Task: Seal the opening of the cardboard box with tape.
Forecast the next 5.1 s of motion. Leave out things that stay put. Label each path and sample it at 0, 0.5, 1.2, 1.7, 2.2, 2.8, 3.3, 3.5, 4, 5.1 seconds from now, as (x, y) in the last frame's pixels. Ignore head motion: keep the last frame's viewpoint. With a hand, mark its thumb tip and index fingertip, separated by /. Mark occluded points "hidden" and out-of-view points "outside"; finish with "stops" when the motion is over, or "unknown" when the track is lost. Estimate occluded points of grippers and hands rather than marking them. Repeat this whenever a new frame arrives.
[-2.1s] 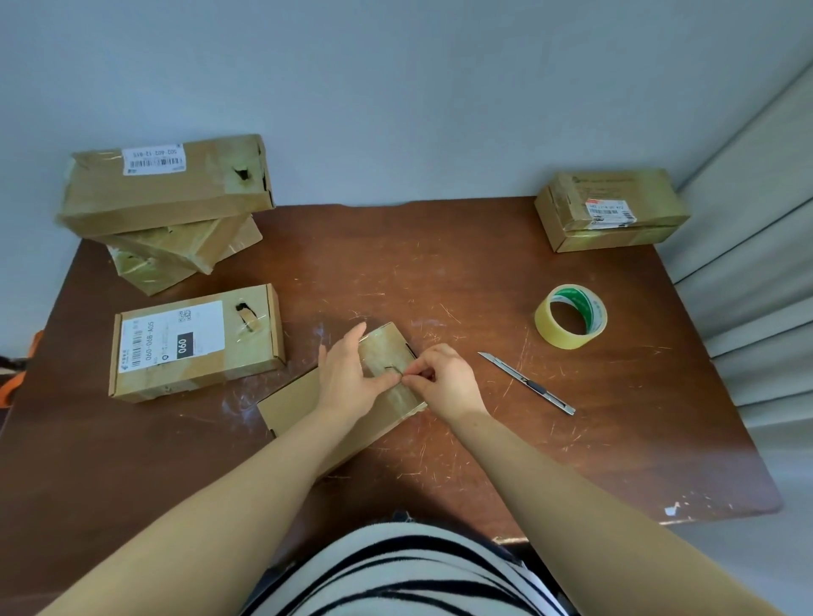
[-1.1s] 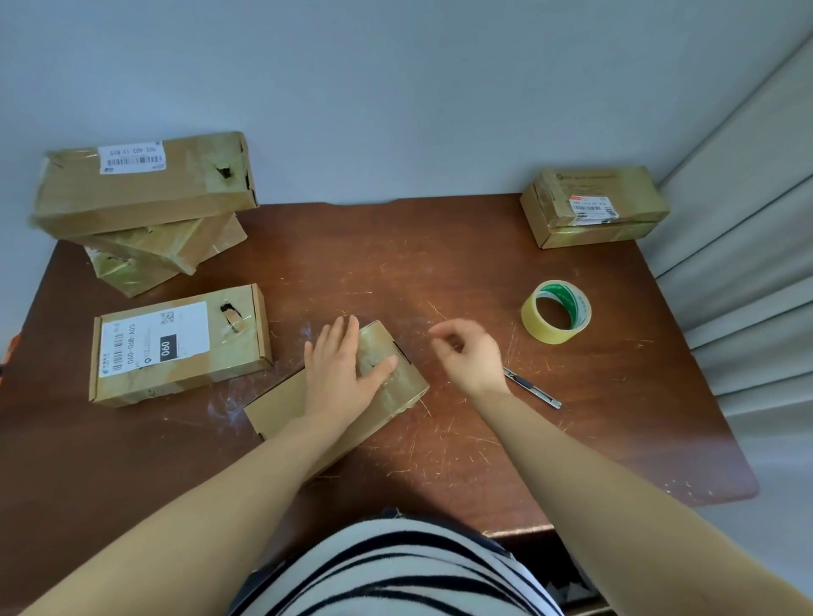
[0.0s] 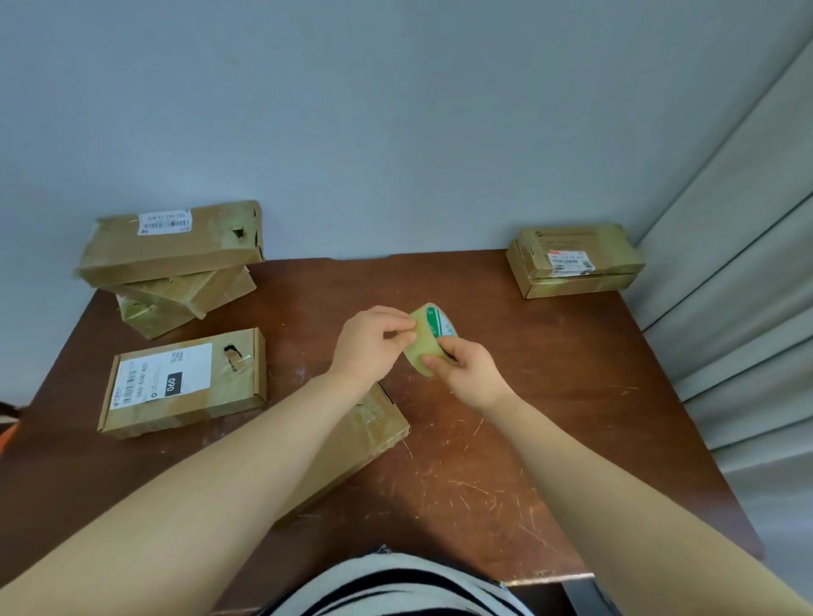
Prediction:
yellowish packing tape roll: (429, 339) (418, 356) (469, 386) (538, 363) (565, 350) (531, 358) stops
slim metal utility knife: (495, 421) (495, 421) (495, 421) (495, 421) (495, 421) (491, 419) (488, 416) (486, 392) (463, 367) (484, 434)
strip of clear tape: hidden hidden (407, 341) (450, 343) (449, 351) (433, 358) (436, 357) (436, 357) (433, 354) (427, 344)
left hand: (412, 333)/(415, 321) (392, 319)/(393, 325) (369, 321)/(366, 320) (397, 330)/(398, 332) (408, 338)/(409, 344) (401, 349)/(405, 351) (407, 341)/(405, 349) (407, 343)/(407, 350) (406, 341)/(410, 347) (397, 321)/(396, 325)
right hand: (422, 358)/(426, 365) (414, 349)/(411, 359) (448, 350)/(471, 379) (518, 336)/(521, 344) (522, 352)/(521, 332) (428, 389)/(456, 358) (501, 429)/(495, 408) (484, 401)/(482, 403) (467, 379)/(464, 391) (476, 358)/(462, 355)

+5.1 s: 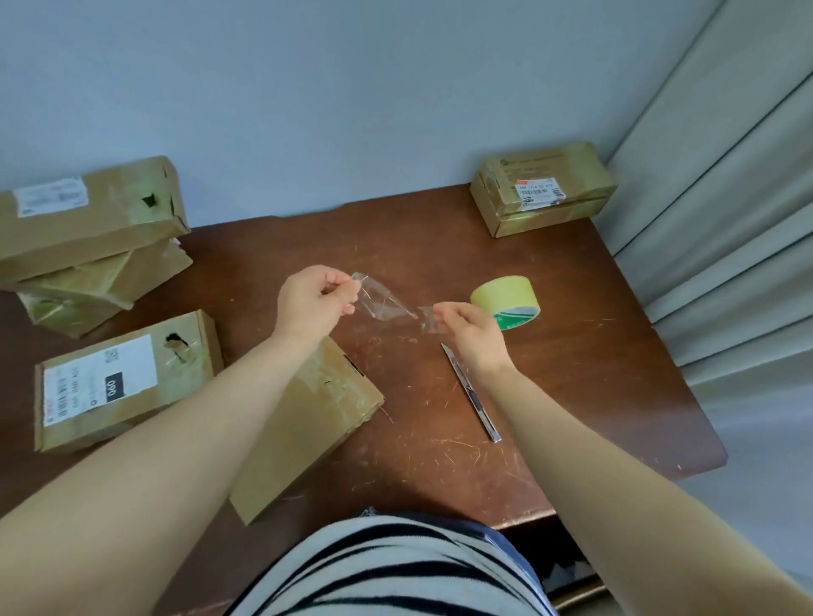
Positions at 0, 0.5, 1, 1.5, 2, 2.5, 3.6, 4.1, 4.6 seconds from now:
strip of clear tape: (391, 305) (372, 306) (372, 314) (343, 363) (333, 394) (321, 384) (325, 386) (324, 387) (313, 400)
left hand: (354, 284)/(353, 288) (346, 287)/(341, 286) (348, 323)/(341, 301) (314, 364)/(312, 360) (308, 363)/(311, 366) (296, 367)/(300, 387) (306, 393)/(305, 409) (305, 393)/(299, 412) (289, 406)/(246, 411)
right hand: (446, 312)/(431, 310) (400, 322)/(400, 327) (409, 314)/(408, 318) (374, 365)/(375, 370) (356, 408)/(357, 414) (357, 383)/(351, 391) (350, 354)/(349, 351) (337, 358)/(335, 341) (319, 445)/(312, 370)

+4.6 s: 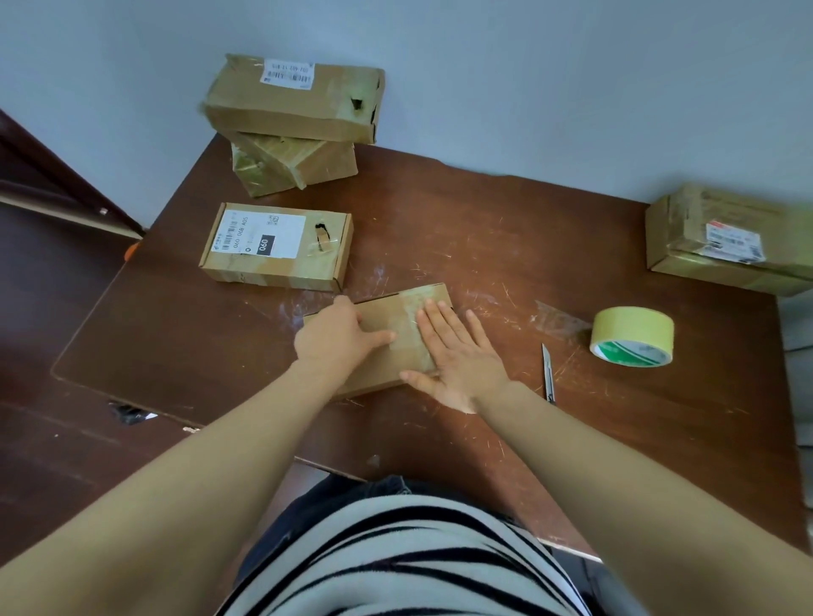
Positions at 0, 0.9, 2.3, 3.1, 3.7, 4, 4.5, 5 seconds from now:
yellowish packing tape roll: (631, 337) (631, 337) (637, 334) (622, 346) (634, 339) (635, 349) (601, 330) (558, 350)
left hand: (390, 327)/(355, 312) (424, 370)/(407, 306) (446, 368)/(449, 315) (412, 335)/(393, 283) (433, 277)/(437, 252) (451, 283)/(455, 263) (485, 319)/(488, 320) (485, 282)/(482, 288)
right hand: (403, 371)/(422, 307) (431, 384)/(419, 311) (580, 306)/(587, 297) (594, 324)/(600, 320) (581, 330)/(607, 316) (597, 336)/(613, 331) (585, 292)/(578, 293) (531, 292)/(537, 310)

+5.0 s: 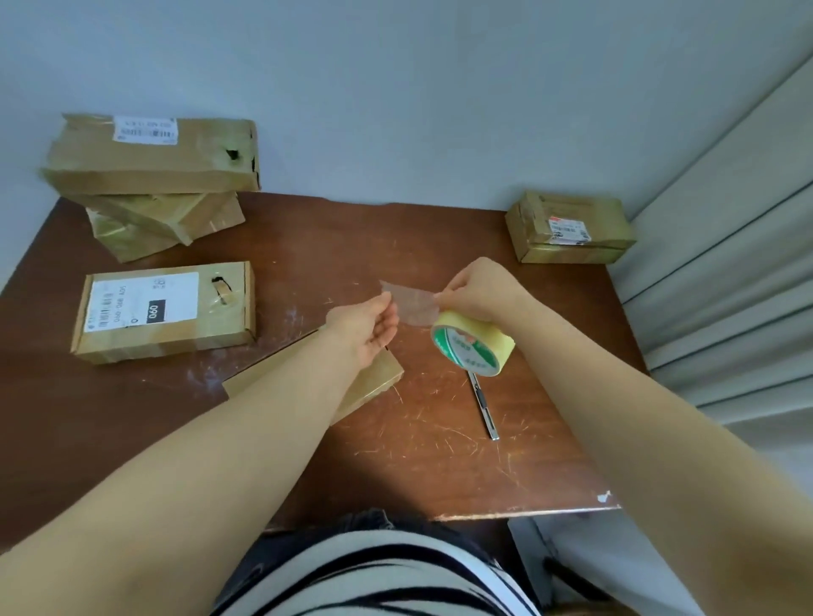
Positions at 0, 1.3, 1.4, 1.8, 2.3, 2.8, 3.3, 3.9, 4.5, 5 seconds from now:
flat brown cardboard box: (318, 378) (318, 378) (318, 378) (318, 378) (315, 381) (308, 392) (309, 387) (307, 385) (305, 394) (299, 378)
yellowish packing tape roll: (471, 343) (405, 417) (403, 418) (395, 415) (392, 416) (397, 414) (400, 415) (402, 415) (405, 413) (369, 324)
left hand: (396, 300)/(395, 305) (322, 301)/(322, 313) (323, 303)/(322, 314) (326, 309)/(325, 316) (341, 296)/(333, 285) (377, 350)/(362, 322) (358, 356)/(322, 312) (378, 351)/(359, 323) (360, 421)/(339, 334) (352, 370)/(328, 319)
right hand: (438, 300)/(445, 314) (382, 372)/(385, 380) (382, 376)/(385, 384) (391, 383)/(382, 385) (386, 382)/(378, 379) (390, 378)/(385, 378) (390, 387)/(382, 386) (399, 388)/(381, 387) (377, 379)/(381, 384) (323, 273)/(335, 270)

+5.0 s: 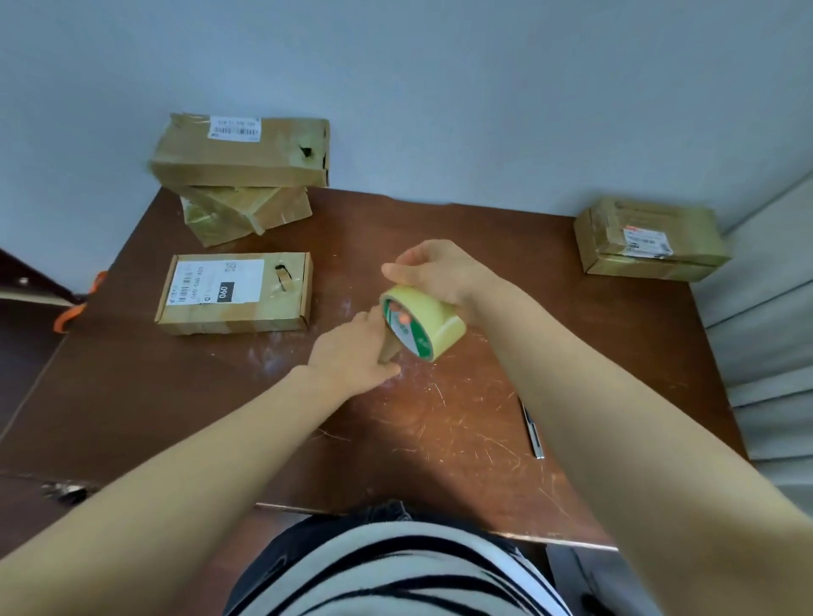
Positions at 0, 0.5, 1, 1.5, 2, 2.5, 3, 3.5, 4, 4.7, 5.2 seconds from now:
flat brown cardboard box: (349, 368) (363, 372) (367, 352) (365, 357) (371, 359) (368, 355) (365, 358) (348, 388) (354, 348) (386, 371) (382, 371)
yellowish packing tape roll: (422, 323) (438, 370) (412, 313) (434, 382) (440, 446) (437, 441) (438, 440) (451, 357) (423, 315) (414, 307) (413, 303)
left hand: (401, 367)/(382, 314) (404, 363)/(398, 315) (400, 401)/(381, 299) (393, 400)/(382, 305) (390, 406)/(387, 308) (441, 342)/(427, 299) (424, 367)/(434, 313) (406, 379)/(405, 362) (402, 331)/(388, 295) (441, 415)/(387, 325) (415, 408)/(385, 320)
right hand: (381, 269)/(392, 267) (428, 324)/(449, 303) (403, 265)/(415, 259) (419, 352)/(413, 346) (418, 404)/(416, 405) (418, 393)/(414, 404) (415, 398)/(414, 406) (432, 343)/(426, 292) (399, 267)/(402, 248) (397, 266)/(412, 259) (403, 296)/(409, 294)

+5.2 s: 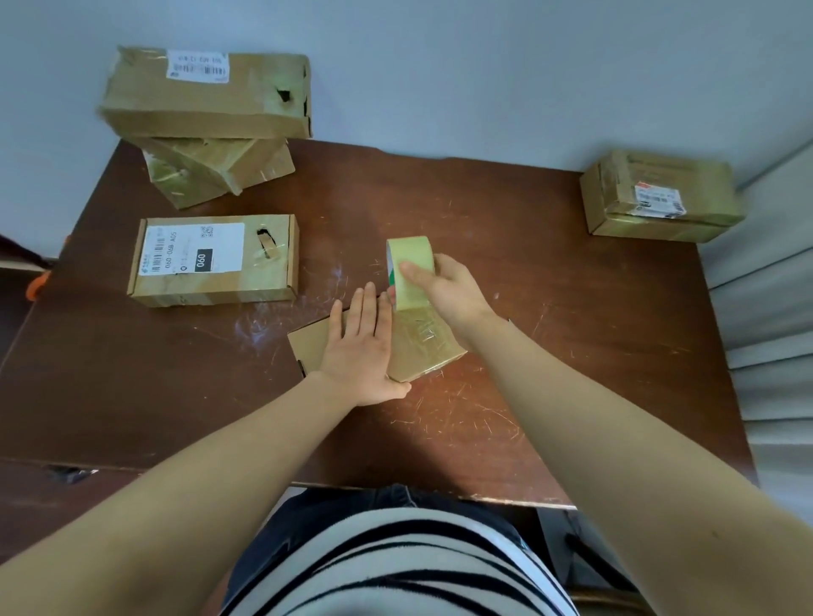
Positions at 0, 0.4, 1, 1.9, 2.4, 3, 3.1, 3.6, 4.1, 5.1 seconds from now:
flat brown cardboard box: (377, 343) (377, 346) (379, 344) (371, 337) (379, 322) (386, 327) (386, 327) (380, 305) stops
yellowish packing tape roll: (410, 272) (415, 284) (475, 445) (460, 421) (455, 407) (451, 406) (444, 406) (418, 389) (408, 413) (397, 408)
slim metal utility knife: (528, 375) (528, 375) (528, 375) (528, 375) (528, 375) (532, 370) (533, 369) (470, 302) (417, 299) (434, 366)
left hand: (413, 380)/(380, 289) (414, 380)/(382, 290) (410, 389)/(385, 293) (475, 335)/(435, 272) (458, 328)/(452, 309) (443, 375)/(440, 375) (439, 371)/(441, 374) (420, 346)/(423, 352) (417, 370)/(410, 373) (399, 367)/(400, 368)
right hand: (399, 265)/(405, 262) (410, 271)/(403, 285) (449, 389)/(444, 407) (438, 381)/(433, 392) (454, 385)/(455, 358) (503, 348)/(504, 335) (515, 371)/(535, 345) (445, 300)/(437, 310) (406, 303)/(407, 316) (465, 345)/(467, 366)

